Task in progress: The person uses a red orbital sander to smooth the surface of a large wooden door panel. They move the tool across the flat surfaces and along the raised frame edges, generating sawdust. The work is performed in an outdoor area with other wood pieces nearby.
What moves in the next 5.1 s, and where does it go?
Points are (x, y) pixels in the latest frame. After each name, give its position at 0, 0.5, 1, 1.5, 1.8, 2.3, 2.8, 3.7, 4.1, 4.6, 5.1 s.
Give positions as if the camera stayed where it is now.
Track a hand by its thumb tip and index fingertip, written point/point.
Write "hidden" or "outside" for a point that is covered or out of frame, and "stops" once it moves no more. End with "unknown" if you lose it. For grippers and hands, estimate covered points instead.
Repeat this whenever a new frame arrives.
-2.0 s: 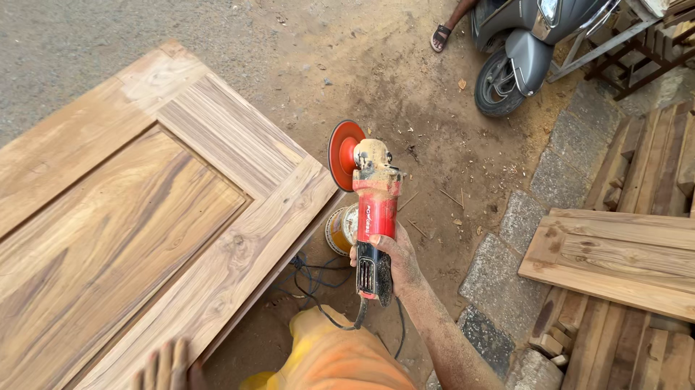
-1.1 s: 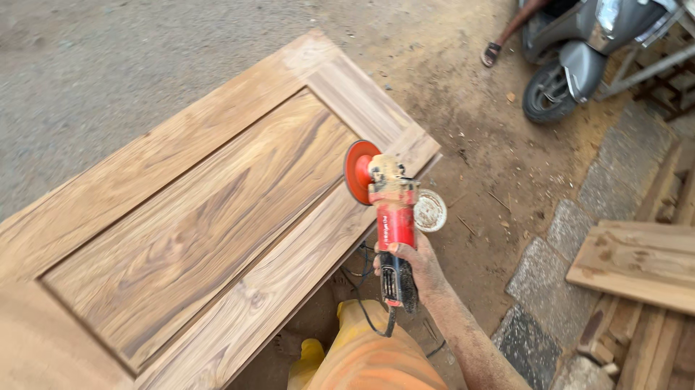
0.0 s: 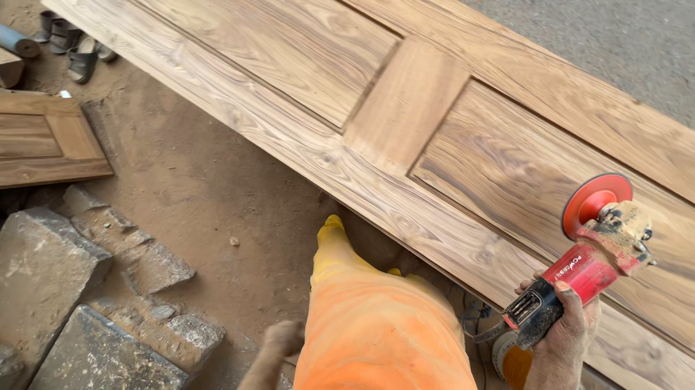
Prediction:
red corded disc sander: (593, 263) (397, 101) outside outside outside outside outside outside outside outside (353, 11)
left hand: (293, 324)/(284, 327) (227, 202)/(222, 210) (196, 5)/(229, 23) outside outside outside outside outside outside outside (347, 1)/(357, 19)
right hand: (560, 282)/(564, 270) (374, 127)/(393, 119) (192, 34)/(213, 28) outside outside outside outside outside outside outside (336, 27)/(354, 32)

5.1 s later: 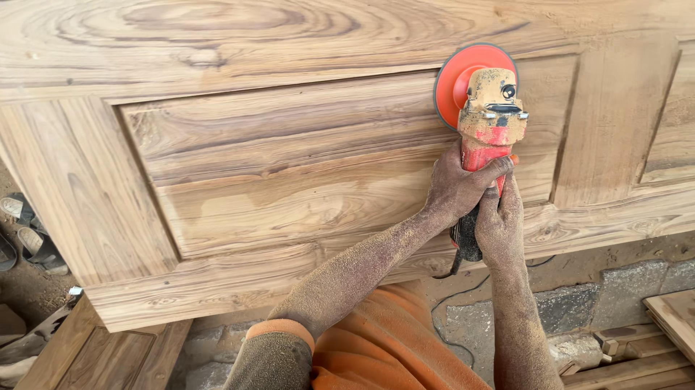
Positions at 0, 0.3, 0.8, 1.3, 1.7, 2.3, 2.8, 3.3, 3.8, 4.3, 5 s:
red corded disc sander: (488, 144) (541, 148) (594, 173) (490, 178) (316, 166) (230, 193) (355, 174) (267, 211) (481, 174) (605, 160) (448, 167)
left hand: (511, 163)/(494, 148) (567, 166)/(548, 152) (615, 196)/(589, 178) (511, 200)/(492, 178) (330, 182)/(322, 163) (235, 202)/(238, 188) (365, 201)/(359, 175) (284, 213)/(280, 196) (503, 191)/(490, 173) (638, 184)/(608, 162) (468, 185)/(449, 165)
right hand: (492, 184)/(494, 160) (543, 184)/(548, 161) (593, 210)/(581, 189) (496, 212)/(488, 189) (332, 197)/(331, 169) (252, 222)/(264, 189) (364, 211)/(367, 185) (285, 243)/(294, 199) (490, 209)/(489, 186) (611, 196)/(600, 174) (456, 203)/(456, 178)

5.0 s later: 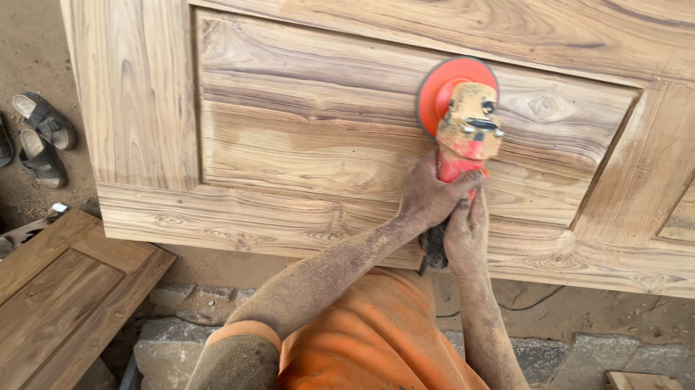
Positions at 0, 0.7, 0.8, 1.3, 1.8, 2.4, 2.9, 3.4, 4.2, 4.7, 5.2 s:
red corded disc sander: (463, 159) (261, 162) (304, 164) (521, 190) (557, 156) (212, 131) (338, 165) (520, 198) (494, 191) (275, 148) (286, 188)
left hand: (481, 175)/(464, 156) (280, 167)/(283, 156) (322, 170)/(321, 159) (541, 211)/(527, 189) (575, 179)/(551, 164) (230, 139)/(236, 132) (349, 176)/(347, 163) (539, 219)/(526, 201) (509, 213)/(491, 193) (285, 163)/(291, 151) (295, 197)/(297, 183)
right hand: (463, 196)/(466, 175) (272, 190)/(286, 151) (316, 193)/(329, 160) (524, 228)/(518, 206) (557, 196)/(543, 175) (217, 159)/(239, 124) (344, 196)/(357, 172) (522, 231)/(514, 213) (496, 223)/(485, 206) (286, 178)/(288, 160) (296, 216)/(307, 191)

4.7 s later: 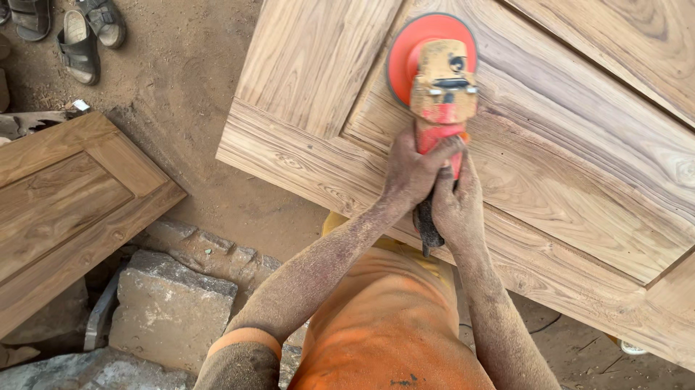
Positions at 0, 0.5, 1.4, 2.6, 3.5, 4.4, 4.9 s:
red corded disc sander: (441, 124) (435, 170) (671, 274) (375, 149) (590, 253) (390, 177) (561, 246)
left hand: (458, 144)/(449, 133) (457, 183)/(447, 168) (693, 302)/(664, 278) (393, 163)/(390, 149) (610, 276)/(596, 260) (403, 188)/(403, 177) (578, 270)/(567, 248)
right hand: (445, 160)/(444, 141) (440, 203)/(449, 179) (665, 305)/(651, 283) (386, 186)/(397, 160) (590, 284)/(580, 263) (407, 217)/(431, 181) (556, 278)/(558, 256)

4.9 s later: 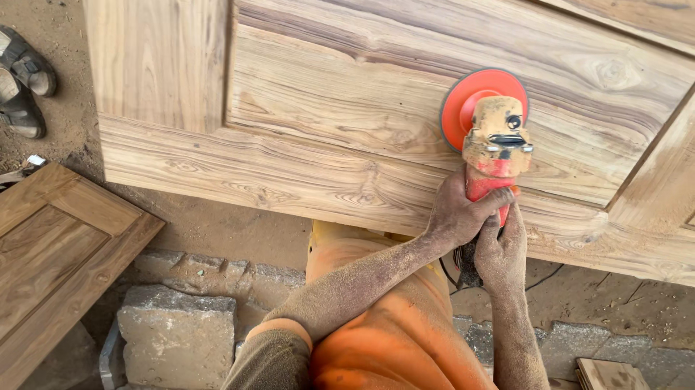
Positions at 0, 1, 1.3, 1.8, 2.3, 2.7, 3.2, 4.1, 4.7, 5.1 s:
red corded disc sander: (492, 174) (536, 202) (370, 138) (359, 189) (561, 224) (608, 246) (409, 184) (291, 172) (410, 205) (524, 229)
left hand: (508, 194)/(499, 176) (560, 222)/(538, 200) (389, 156)/(379, 138) (374, 200)/(371, 187) (583, 244)/(565, 224) (622, 268)/(597, 243) (421, 200)/(417, 184) (303, 187)/(302, 167) (423, 221)/(416, 204) (544, 253)/(528, 229)
right hand: (492, 210)/(495, 187) (534, 233)/(525, 214) (378, 178)/(379, 153) (370, 221)/(380, 197) (562, 254)/(550, 236) (606, 278)/(578, 257) (416, 216)/(414, 195) (306, 206)/(308, 185) (414, 234)/(415, 213) (525, 260)/(513, 243)

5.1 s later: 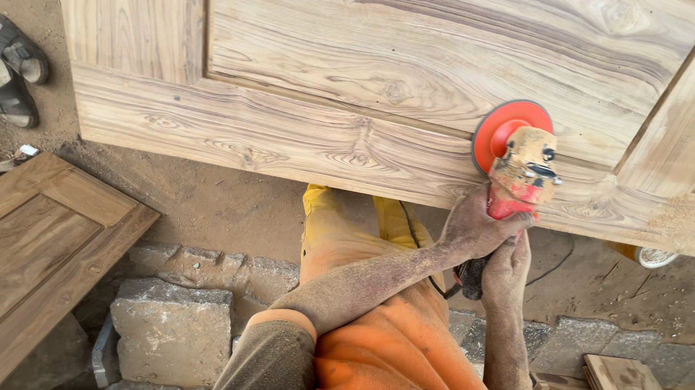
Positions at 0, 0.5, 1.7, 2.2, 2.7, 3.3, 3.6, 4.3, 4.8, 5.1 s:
red corded disc sander: (513, 198) (497, 188) (575, 219) (557, 205) (564, 203) (270, 162) (120, 207) (88, 264) (86, 255) (96, 195)
left hand: (533, 220)/(517, 199) (512, 206)/(500, 186) (597, 237)/(580, 221) (580, 217)/(571, 212) (587, 217)/(572, 201) (273, 169)/(291, 144) (116, 215)/(138, 173) (84, 268)/(107, 235) (81, 255)/(103, 226) (94, 199)/(128, 181)
right hand: (514, 230)/(501, 215) (495, 223)/(498, 195) (578, 247)/(571, 228) (568, 235)/(570, 212) (567, 233)/(568, 210) (548, 150)/(600, 128) (561, 121)/(615, 102) (114, 24)/outside outside (281, 98)/(292, 42)

